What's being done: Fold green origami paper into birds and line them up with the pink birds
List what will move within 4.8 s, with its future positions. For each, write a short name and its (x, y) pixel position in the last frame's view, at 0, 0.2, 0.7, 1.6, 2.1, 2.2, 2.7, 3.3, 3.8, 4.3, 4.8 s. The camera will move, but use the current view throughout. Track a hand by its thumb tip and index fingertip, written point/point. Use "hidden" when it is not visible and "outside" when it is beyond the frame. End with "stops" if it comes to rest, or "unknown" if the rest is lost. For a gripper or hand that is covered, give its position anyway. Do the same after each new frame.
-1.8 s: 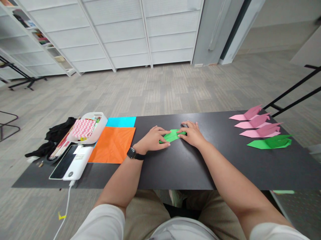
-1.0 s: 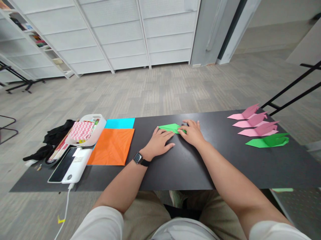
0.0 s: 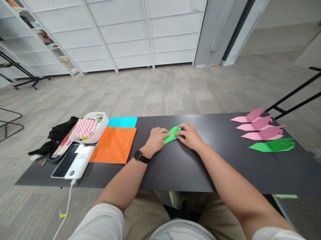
left hand: (164, 137)/(172, 137) (171, 139)/(176, 136) (172, 138)/(175, 137) (173, 139)/(175, 139) (174, 140)/(175, 139) (175, 140)/(175, 139) (174, 140)/(175, 138) (174, 141)/(174, 139) (169, 140)/(172, 135) (173, 141)/(174, 141) (172, 141)/(174, 142)
right hand: (179, 137)/(175, 136) (178, 137)/(177, 137) (178, 138)/(178, 139) (179, 138)/(180, 138) (180, 137)/(179, 135) (179, 137)/(178, 134) (183, 137)/(183, 128) (178, 138)/(177, 134) (178, 138)/(176, 134) (178, 137)/(177, 135) (179, 136)/(178, 136)

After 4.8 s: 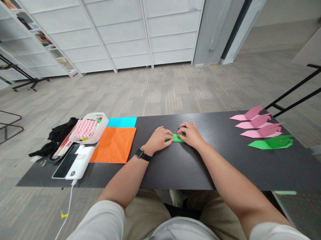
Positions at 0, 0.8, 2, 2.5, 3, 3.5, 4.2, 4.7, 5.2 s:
left hand: (172, 140)/(174, 141) (172, 137)/(173, 138) (170, 135)/(171, 134) (171, 134)/(174, 132) (172, 135)/(174, 132) (174, 136)/(175, 135) (175, 136)/(171, 139) (174, 133)/(173, 128) (173, 138)/(172, 135)

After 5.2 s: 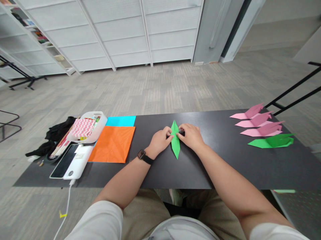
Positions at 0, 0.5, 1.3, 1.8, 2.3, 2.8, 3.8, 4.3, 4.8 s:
left hand: (172, 137)/(172, 134) (174, 138)/(174, 137) (174, 140)/(176, 133) (174, 140)/(175, 133) (173, 139)/(175, 130) (174, 136)/(174, 126) (173, 136)/(175, 136) (173, 139)/(173, 139) (174, 139)/(172, 139)
right hand: (178, 133)/(179, 131) (179, 135)/(174, 132) (178, 137)/(175, 135) (178, 138)/(175, 135) (178, 139)/(175, 136) (179, 135)/(176, 132) (181, 136)/(177, 135) (178, 138)/(178, 139) (178, 138)/(179, 139)

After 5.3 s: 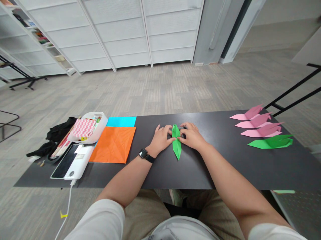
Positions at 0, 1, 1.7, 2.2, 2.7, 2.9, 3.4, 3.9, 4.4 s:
green origami paper bird: (176, 141) (176, 142) (176, 142) (177, 133) (175, 127) (175, 130) (176, 138) stops
left hand: (174, 139)/(173, 129) (175, 139)/(175, 135) (174, 141)/(175, 139) (171, 134)/(176, 132) (171, 133)/(171, 132) (172, 132)/(171, 127) (173, 133)/(173, 132) (173, 132)/(172, 132) (174, 135)/(173, 131)
right hand: (179, 138)/(181, 138) (179, 138)/(177, 132) (179, 139)/(178, 134) (181, 132)/(178, 133) (179, 135)/(176, 130) (180, 132)/(178, 127) (179, 131)/(178, 131) (178, 131)/(177, 131) (180, 132)/(178, 133)

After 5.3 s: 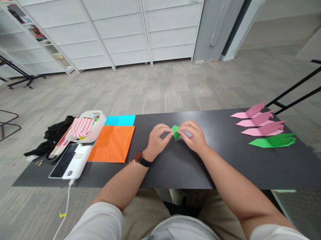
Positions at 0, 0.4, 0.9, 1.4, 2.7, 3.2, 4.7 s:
green origami paper bird: (176, 131) (174, 131) (175, 121) (173, 123) (175, 127) (171, 128) (174, 136)
left hand: (174, 133)/(173, 134) (172, 131)/(170, 133) (169, 127)/(171, 133) (171, 129)/(168, 131) (169, 130)/(169, 130) (166, 127)/(166, 129) (171, 136)/(170, 135)
right hand: (179, 131)/(177, 132) (180, 131)/(177, 131) (181, 128)/(179, 128) (178, 132)/(178, 121) (179, 129)/(179, 129) (185, 126)/(181, 121) (178, 137)/(178, 136)

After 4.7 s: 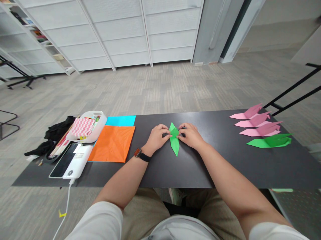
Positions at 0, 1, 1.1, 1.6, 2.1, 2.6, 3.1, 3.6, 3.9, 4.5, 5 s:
right hand: (178, 137)/(178, 136) (184, 128)/(182, 123) (185, 128)/(183, 124) (186, 128)/(185, 127) (185, 128)/(185, 127) (186, 129)/(186, 128) (185, 128)/(183, 128) (183, 129)/(184, 129) (183, 128)/(184, 127) (182, 128)/(182, 129) (181, 130)/(182, 130)

